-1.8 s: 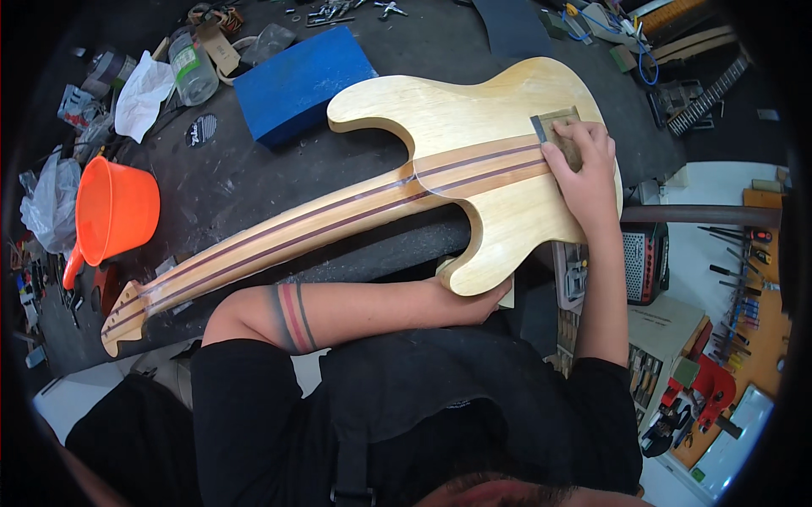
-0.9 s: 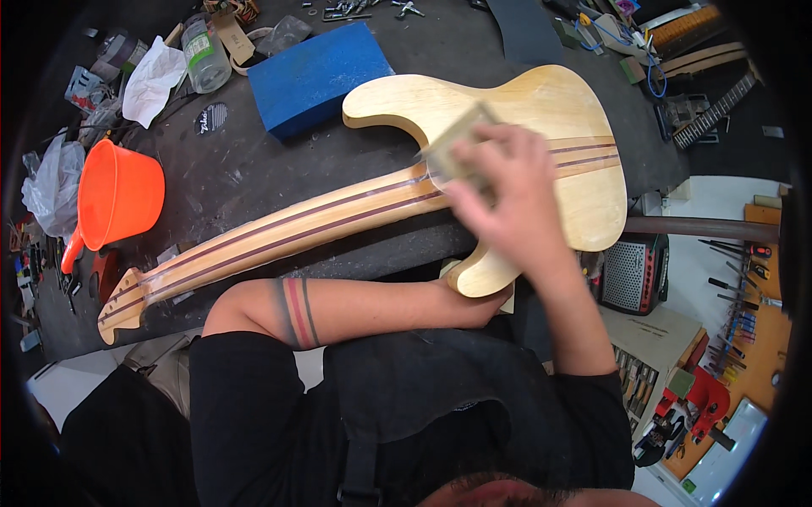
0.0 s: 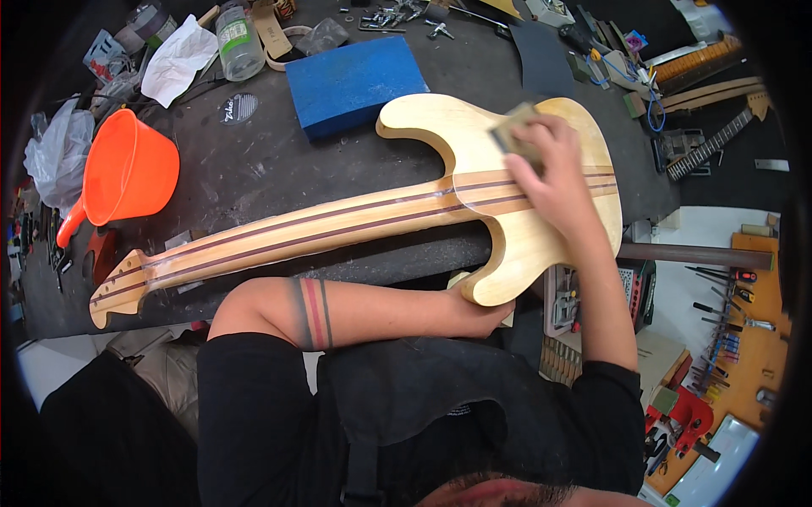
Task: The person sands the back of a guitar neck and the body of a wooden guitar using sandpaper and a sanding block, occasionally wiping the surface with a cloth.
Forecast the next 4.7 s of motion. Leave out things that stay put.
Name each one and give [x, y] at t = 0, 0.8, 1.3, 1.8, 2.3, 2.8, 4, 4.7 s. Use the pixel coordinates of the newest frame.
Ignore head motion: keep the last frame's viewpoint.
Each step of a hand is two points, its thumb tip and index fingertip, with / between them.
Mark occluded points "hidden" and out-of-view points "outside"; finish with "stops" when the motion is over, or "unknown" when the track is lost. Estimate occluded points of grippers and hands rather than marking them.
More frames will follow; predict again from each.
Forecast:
olive-backed sandpaper sheet: [520, 137] [617, 165] [653, 165] [574, 132] [637, 116] [577, 111] [645, 129] [642, 137]
clear acrylic sanding block: [520, 137] [574, 154] [610, 154] [539, 133] [602, 117] [540, 117] [606, 131] [582, 151]
left hand: [494, 301]/[494, 291] [485, 319]/[489, 299] [487, 322]/[493, 302] [476, 318]/[485, 299] [479, 317]/[496, 296] [472, 313]/[490, 290] [478, 318]/[495, 294] [479, 318]/[495, 297]
right hand: [503, 158]/[507, 132] [548, 164]/[556, 147] [583, 158]/[590, 145] [501, 164]/[504, 138] [564, 127]/[569, 115] [510, 150]/[511, 126] [578, 149]/[582, 135] [577, 140]/[595, 115]

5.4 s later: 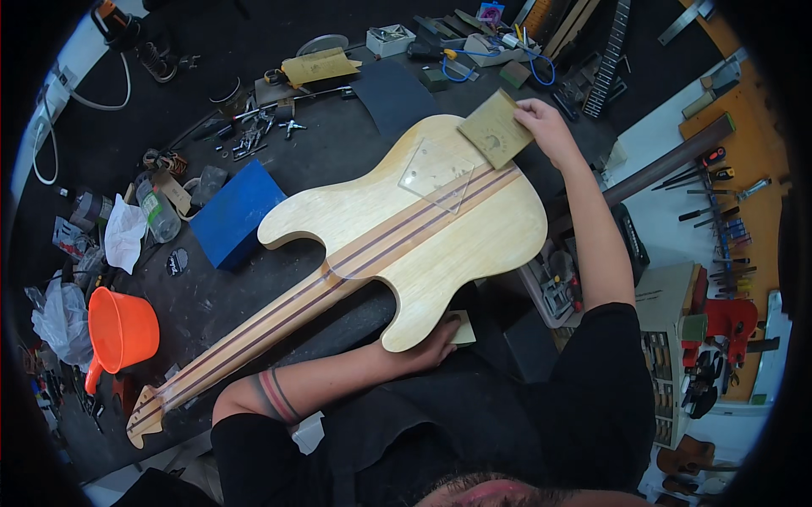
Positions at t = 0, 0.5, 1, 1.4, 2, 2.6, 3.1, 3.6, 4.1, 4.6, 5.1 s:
olive-backed sandpaper sheet: [495, 128] [413, 229] [390, 225] [390, 225] [390, 225] [390, 225] [390, 225] [390, 225] [399, 201] stops
clear acrylic sanding block: [436, 175] [436, 175] [412, 167] [393, 154] [407, 106] [411, 197] [406, 191] stops
right hand: [513, 108]/[510, 109] [460, 187]/[459, 173] [409, 171]/[414, 122] [397, 175]/[403, 111] [411, 76]/[403, 61] [427, 154]/[424, 149] [429, 217]/[430, 181] [421, 221]/[427, 177] [458, 196]/[408, 166] [461, 219]/[414, 166] [427, 217]/[445, 171]

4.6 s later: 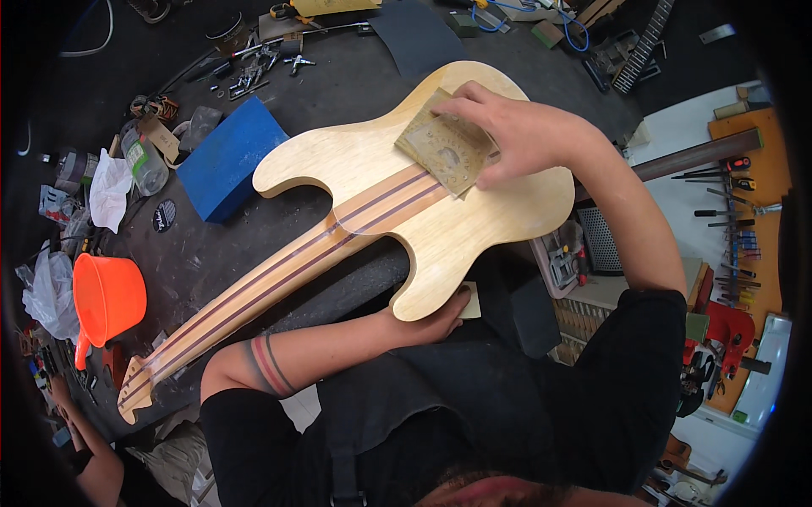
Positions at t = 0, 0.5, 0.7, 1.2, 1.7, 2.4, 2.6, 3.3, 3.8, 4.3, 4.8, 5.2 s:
olive-backed sandpaper sheet: [445, 142] [441, 138] [444, 137] [440, 141] [445, 143] [437, 139] [434, 139] [424, 140] [425, 149] [329, 220] [341, 204] [318, 209]
clear acrylic sanding block: [445, 141] [441, 137] [444, 135] [447, 136] [449, 139] [447, 135] [446, 135] [449, 132] [463, 131] [372, 194] [414, 169] [403, 160]
left hand: [456, 319]/[461, 295] [455, 321]/[460, 296] [455, 320]/[459, 295] [457, 318]/[461, 294] [456, 319]/[460, 295] [456, 321]/[461, 295] [456, 320]/[460, 294] [457, 318]/[459, 295] [452, 310]/[461, 289] [456, 303]/[458, 284] [457, 299]/[461, 273] [459, 294]/[468, 271]
right hand: [489, 175]/[442, 112] [451, 169]/[475, 122] [446, 157]/[482, 123] [450, 149]/[475, 110] [470, 142]/[466, 121] [438, 180]/[467, 114] [434, 184]/[465, 117] [442, 160]/[460, 125] [457, 156]/[467, 130] [387, 234]/[378, 192] [427, 206]/[417, 165] [412, 193]/[409, 154]

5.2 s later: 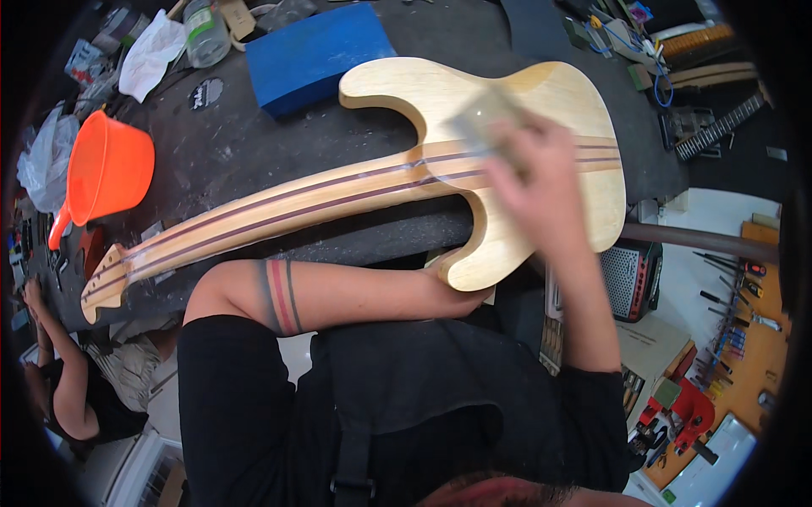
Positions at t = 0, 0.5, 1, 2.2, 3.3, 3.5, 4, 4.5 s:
olive-backed sandpaper sheet: [492, 131] [584, 126] [555, 117] [556, 166] [600, 142] [440, 153] [562, 119] [587, 132]
clear acrylic sanding block: [494, 129] [586, 126] [556, 117] [557, 166] [601, 142] [442, 151] [563, 120] [589, 132]
left hand: [481, 280]/[497, 260] [480, 282]/[498, 263] [478, 279]/[497, 263] [471, 270]/[487, 260] [473, 286]/[493, 268] [475, 298]/[490, 272] [477, 273]/[493, 259] [490, 272]/[503, 261]
right hand: [491, 164]/[501, 127] [579, 144]/[589, 128] [547, 138]/[557, 120] [544, 194]/[556, 161] [588, 152]/[600, 143] [446, 188]/[458, 144] [553, 137]/[567, 123] [572, 144]/[585, 132]

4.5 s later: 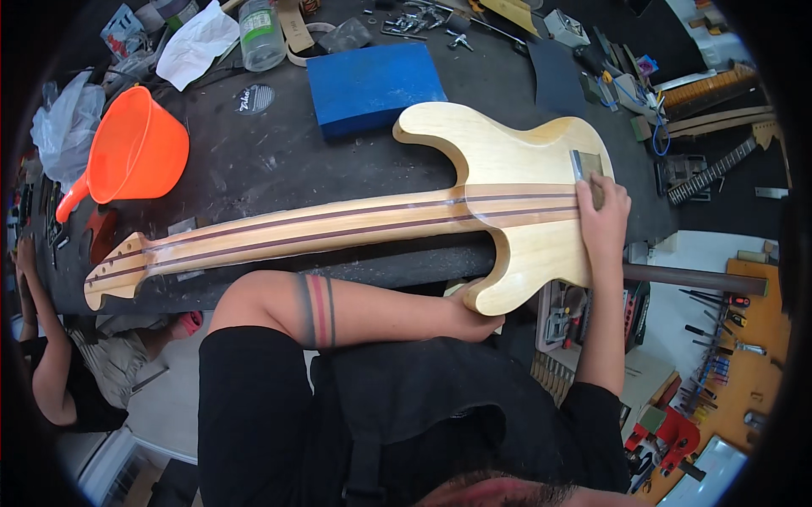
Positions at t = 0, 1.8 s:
olive-backed sandpaper sheet: [589, 175] [576, 149]
clear acrylic sanding block: [590, 175] [578, 148]
left hand: [493, 301]/[505, 291] [467, 322]/[485, 301]
right hand: [575, 186]/[587, 175] [570, 168]/[581, 153]

